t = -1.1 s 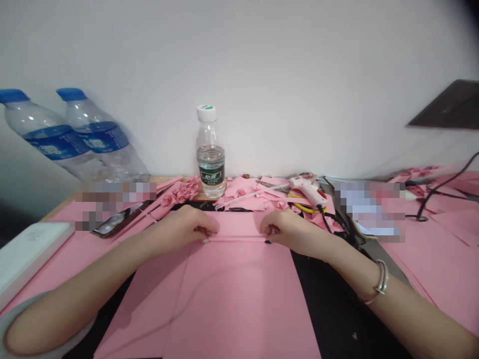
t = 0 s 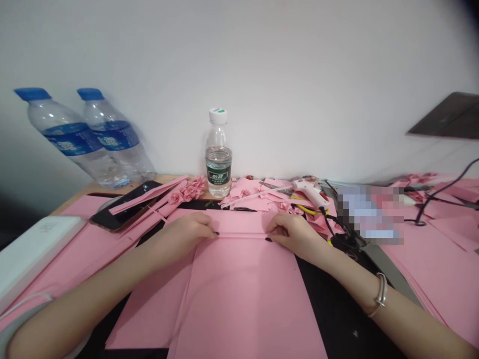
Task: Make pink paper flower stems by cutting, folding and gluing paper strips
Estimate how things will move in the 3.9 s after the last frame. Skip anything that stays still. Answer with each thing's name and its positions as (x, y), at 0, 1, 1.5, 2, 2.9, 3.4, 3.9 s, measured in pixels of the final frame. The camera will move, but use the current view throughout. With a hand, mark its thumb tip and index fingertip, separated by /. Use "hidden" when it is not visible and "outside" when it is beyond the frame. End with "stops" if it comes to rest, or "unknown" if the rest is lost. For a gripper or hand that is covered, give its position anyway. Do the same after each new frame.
left hand: (211, 232)/(215, 245) (208, 233)/(215, 237) (216, 222)/(218, 233) (213, 225)/(218, 235) (207, 254)/(221, 237) (203, 255)/(219, 242) (203, 265)/(219, 253)
right hand: (274, 233)/(270, 237) (275, 235)/(268, 238) (273, 227)/(267, 235) (276, 231)/(266, 236) (266, 260)/(258, 236) (269, 258)/(258, 240) (278, 265)/(262, 248)

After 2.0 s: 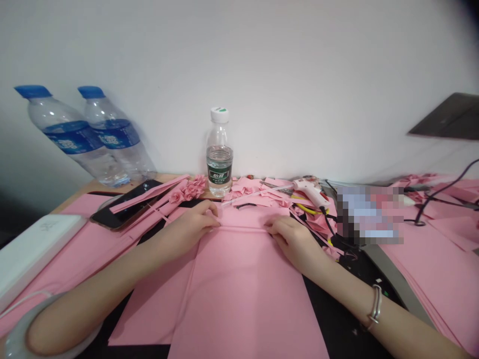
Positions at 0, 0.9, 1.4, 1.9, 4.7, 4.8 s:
pink paper sheet with rolled edge: (242, 229) (239, 235) (240, 236) (241, 243) (242, 253) (243, 252)
left hand: (214, 224)/(219, 234) (208, 253)/(221, 236) (204, 254)/(219, 241) (203, 264)/(219, 253) (197, 259)/(219, 264) (199, 255)/(218, 259)
right hand: (276, 231)/(267, 235) (266, 259)/(259, 235) (269, 258)/(259, 239) (279, 264)/(262, 247) (281, 254)/(271, 257) (280, 253)/(270, 257)

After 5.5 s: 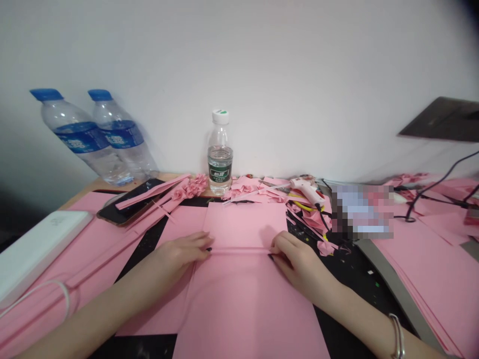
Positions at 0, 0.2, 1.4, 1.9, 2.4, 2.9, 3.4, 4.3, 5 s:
pink paper sheet with rolled edge: (241, 250) (240, 252) (239, 226) (241, 231) (244, 234) (245, 237) (246, 240) (248, 243) (248, 243)
left hand: (195, 254)/(212, 260) (196, 258)/(213, 264) (209, 223)/(215, 230) (212, 247)/(216, 238) (210, 245)/(214, 248) (202, 233)/(208, 244) (197, 246)/(211, 246) (200, 244)/(213, 247) (202, 244)/(215, 252)
right hand: (279, 252)/(276, 260) (278, 252)/(275, 265) (269, 228)/(267, 234) (277, 233)/(270, 233) (281, 233)/(281, 240) (283, 234)/(284, 242) (285, 237)/(284, 246) (287, 241)/(288, 249) (292, 241)/(290, 250)

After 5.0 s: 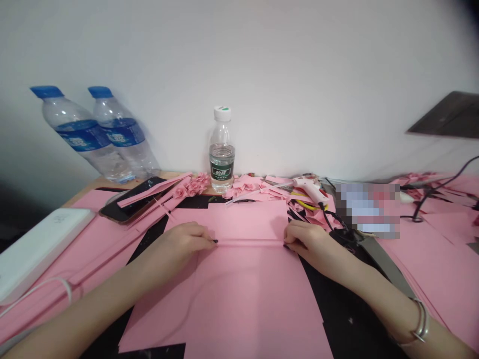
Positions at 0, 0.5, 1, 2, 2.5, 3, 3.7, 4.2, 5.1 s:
pink paper sheet with rolled edge: (250, 242) (248, 246) (247, 250) (248, 258) (250, 263) (251, 267) (251, 274) (251, 280) (255, 294)
right hand: (294, 241)/(293, 249) (290, 245)/(285, 257) (285, 247)/(282, 251) (286, 255)/(286, 270) (284, 261)/(285, 275) (286, 267)/(288, 277) (284, 271)/(291, 281) (287, 277)/(294, 284) (294, 291)/(297, 299)

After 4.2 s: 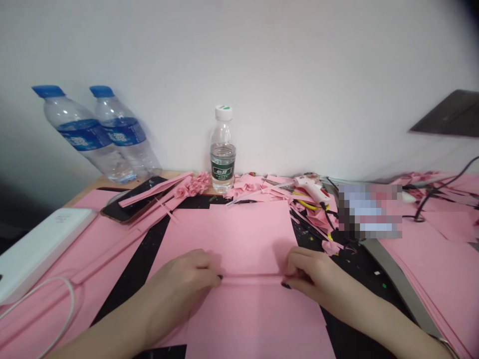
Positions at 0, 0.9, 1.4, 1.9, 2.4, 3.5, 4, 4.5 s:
pink paper sheet with rolled edge: (253, 279) (257, 293) (256, 292) (254, 238) (254, 241) hidden hidden (247, 227)
hot glue gun: (310, 187) (310, 187) (310, 187) (310, 187) (310, 187) (311, 185) (308, 184) (368, 153)
left hand: (212, 276)/(217, 297) (213, 286)/(213, 310) (211, 289)/(222, 305) unknown
right hand: (289, 276)/(296, 284) (296, 290)/(299, 299) (292, 284)/(293, 292) (285, 236)/(282, 249) (287, 239)/(285, 251) (313, 187)/(314, 179) (307, 185)/(314, 188) (361, 163)/(353, 177)

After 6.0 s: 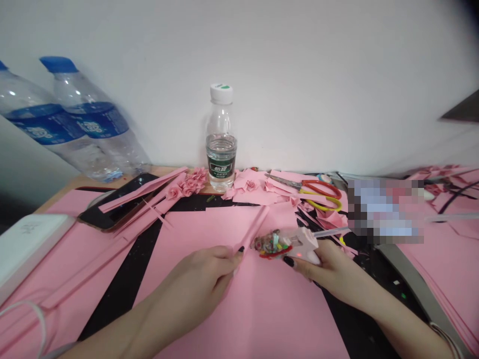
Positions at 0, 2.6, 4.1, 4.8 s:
hot glue gun: (292, 245) (302, 222) (303, 221) (305, 218)
left hand: (233, 267)/(239, 284) (234, 269)/(251, 276) stops
right hand: (291, 260)/(308, 269) (297, 233)/(319, 257) (297, 232)/(315, 251) (299, 228)/(316, 247)

